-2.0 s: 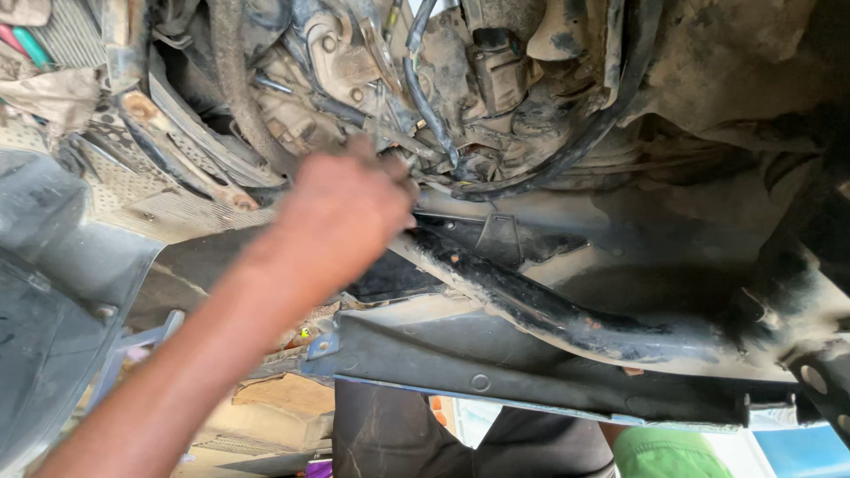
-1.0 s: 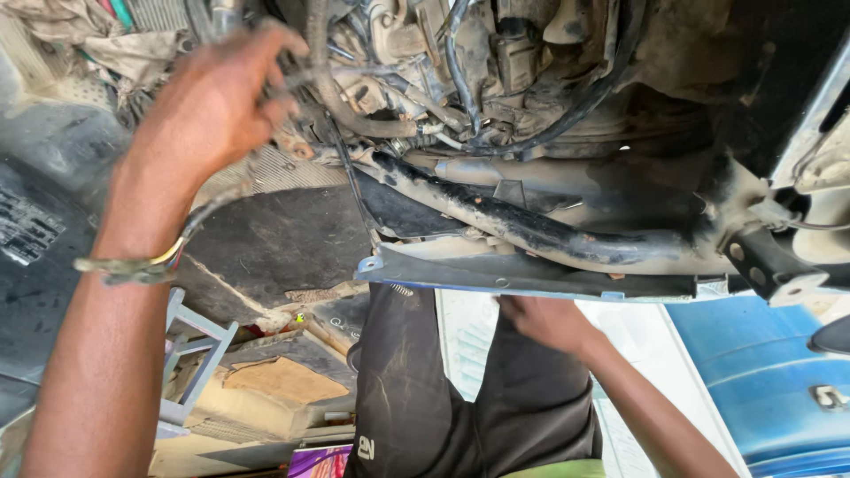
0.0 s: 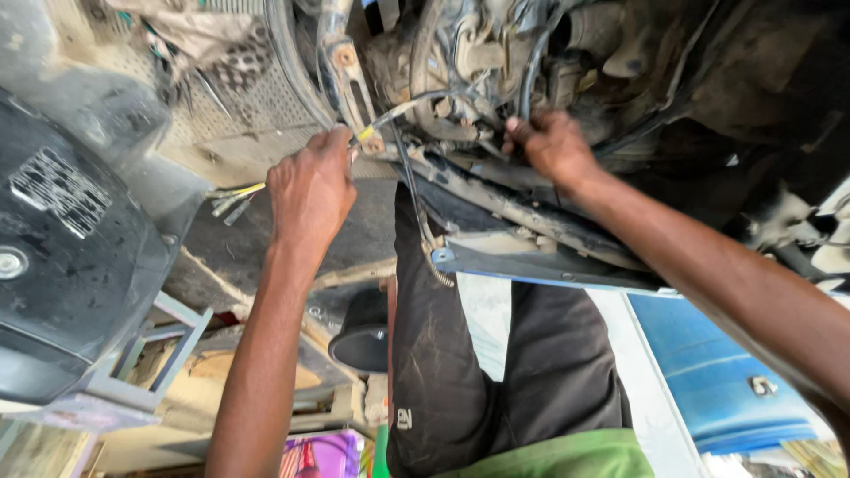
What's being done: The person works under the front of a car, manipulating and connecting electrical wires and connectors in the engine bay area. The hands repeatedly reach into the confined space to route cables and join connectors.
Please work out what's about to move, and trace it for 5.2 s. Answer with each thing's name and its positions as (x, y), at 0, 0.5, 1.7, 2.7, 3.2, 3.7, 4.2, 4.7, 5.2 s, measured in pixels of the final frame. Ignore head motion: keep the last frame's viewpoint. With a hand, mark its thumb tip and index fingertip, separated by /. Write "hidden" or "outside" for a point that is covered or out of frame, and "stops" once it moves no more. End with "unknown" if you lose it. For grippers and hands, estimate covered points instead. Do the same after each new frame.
thin sleeved wire with yellow leads and bullet terminals: (372, 129) (373, 131) (380, 142) (421, 158) (422, 158) (434, 151) (430, 159) (427, 167) (427, 167)
gray wiring harness with white plastic connectors: (527, 80) (527, 80) (527, 80) (512, 124) (528, 54) (544, 65) (455, 145) (515, 77) (518, 18)
left hand: (338, 163)/(335, 152) (353, 160)/(350, 143) (367, 174)/(361, 155) (419, 160)/(397, 112) (421, 138)/(402, 131) (426, 149)/(418, 137) (370, 141)/(369, 123) (424, 71)/(400, 30) (434, 55)/(447, 47)
right hand: (511, 122)/(515, 137) (482, 155)/(483, 152) (510, 162)/(517, 161) (522, 133)/(556, 123) (551, 79)/(582, 88) (574, 112)/(574, 133) (476, 170)/(504, 180) (550, 126)/(567, 110) (552, 29)/(552, 85)

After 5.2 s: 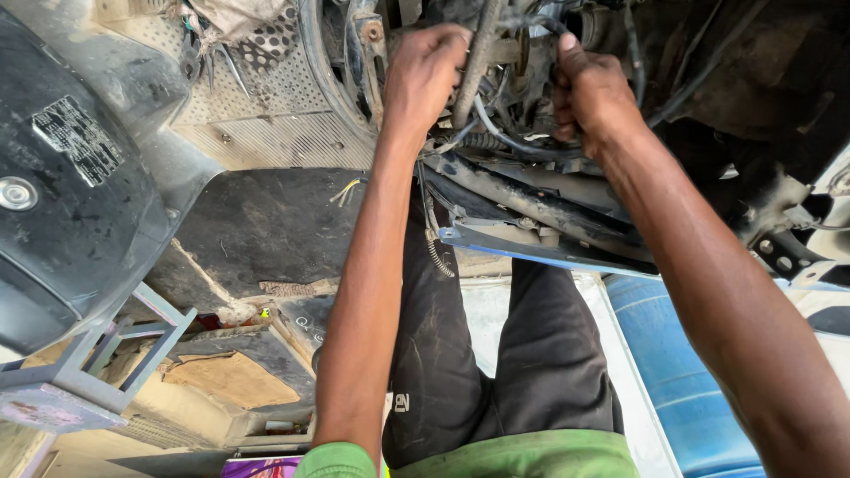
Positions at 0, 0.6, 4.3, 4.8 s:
gray wiring harness with white plastic connectors: (538, 23) (485, 32) hidden hidden
left hand: (458, 44)/(471, 40) (397, 12)/(409, 1) unknown
right hand: (569, 30)/(565, 82) (476, 63)/(482, 57) (529, 75)/(528, 71) (521, 104)/(520, 71)

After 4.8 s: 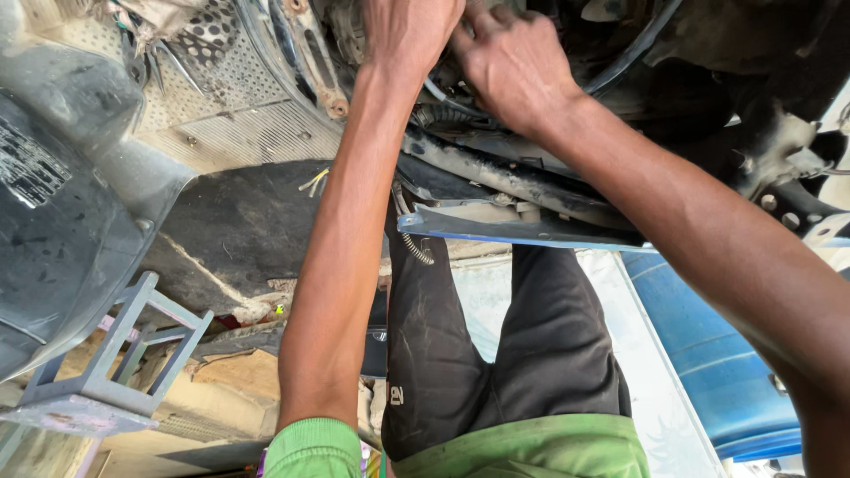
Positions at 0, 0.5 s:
right hand: (485, 62)/(475, 23) (466, 72)/(467, 28)

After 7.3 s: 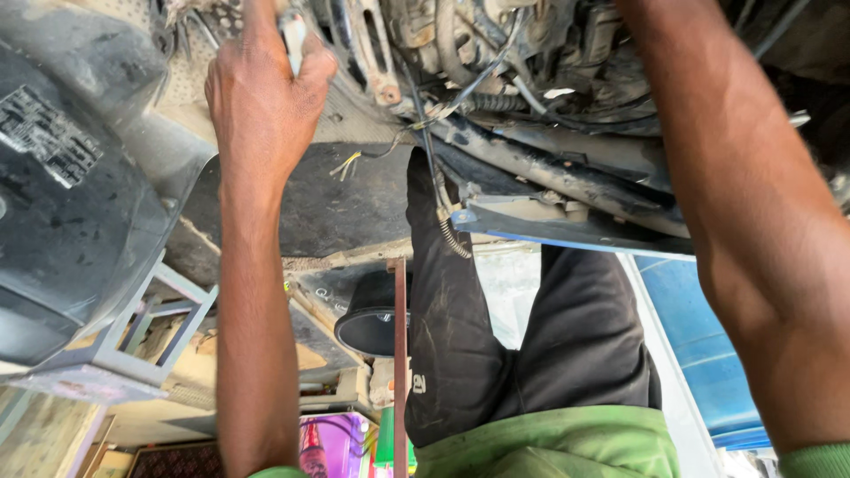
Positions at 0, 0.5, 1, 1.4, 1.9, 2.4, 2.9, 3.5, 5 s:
thin sleeved wire with yellow leads and bullet terminals: (432, 121) (432, 121) (432, 121) (432, 121) (432, 121) (432, 121) (432, 121) (417, 141) (695, 191)
gray wiring harness with white plastic connectors: (294, 37) (341, 59) (383, 33) (392, 58) (374, 68) (351, 81) hidden hidden outside
left hand: (310, 52)/(289, 35) (353, 78)/(341, 86) (411, 55)/(390, 54) (378, 43)/(408, 65) (334, 6)/(373, 24) (334, 95)/(355, 83) (480, 389)/(490, 355) outside (446, 80)/(441, 50)

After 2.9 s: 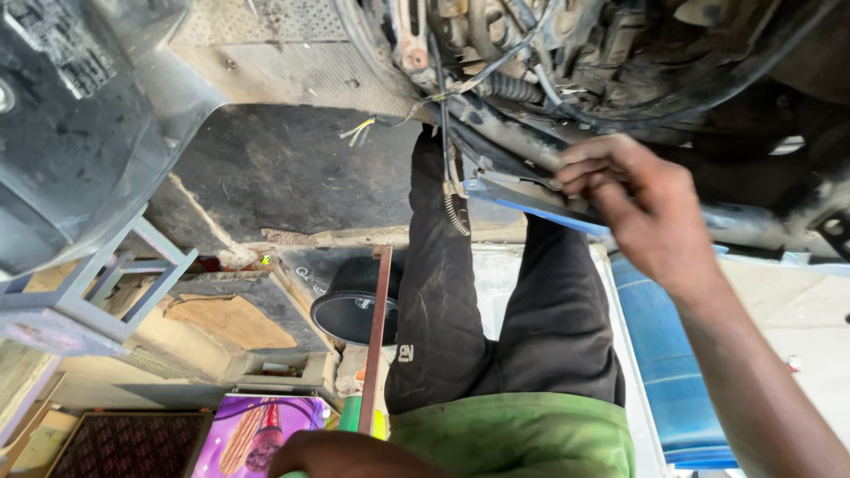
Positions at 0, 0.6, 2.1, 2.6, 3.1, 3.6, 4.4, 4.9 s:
thin sleeved wire with yellow leads and bullet terminals: (445, 96) (472, 100) (781, 179) (756, 172) (805, 103) hidden hidden hidden
left hand: (539, 320)/(547, 291) outside/(610, 470) (505, 30)/outside outside outside outside outside outside
right hand: (599, 175)/(571, 154) (532, 101)/(520, 75) (651, 134)/(658, 121) (661, 133)/(664, 117) (678, 79)/(680, 82) outside unknown

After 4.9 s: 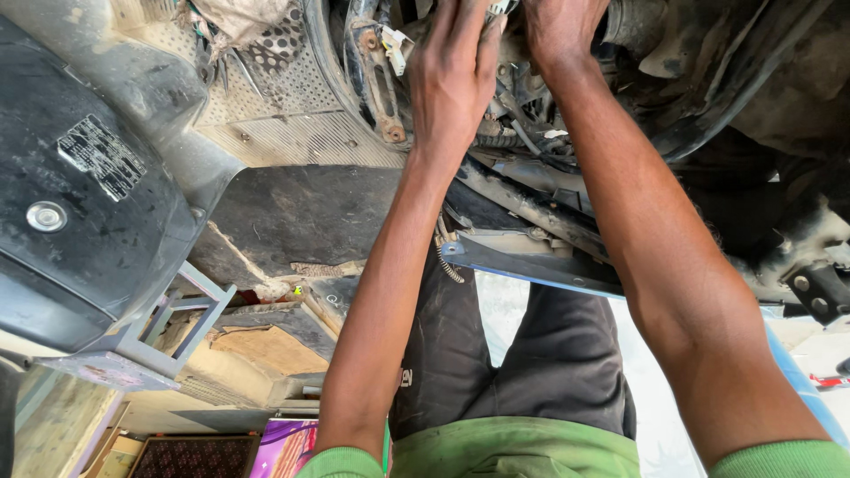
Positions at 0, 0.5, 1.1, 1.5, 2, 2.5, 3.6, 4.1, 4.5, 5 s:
black rubber boot with wire connectors: (502, 7) (491, 9) (490, 13) (506, 35) (483, 68) (491, 58) (476, 40) (483, 33) (488, 28) (494, 29)
left hand: (495, 22)/outside (488, 8)/(478, 12) (462, 14)/(457, 7) (498, 57)/(487, 49) (487, 93)/(474, 100) (506, 92)/(488, 100) (493, 83)/(452, 36) (492, 62)/(450, 23) (459, 41)/(435, 1) (474, 50)/(468, 13)

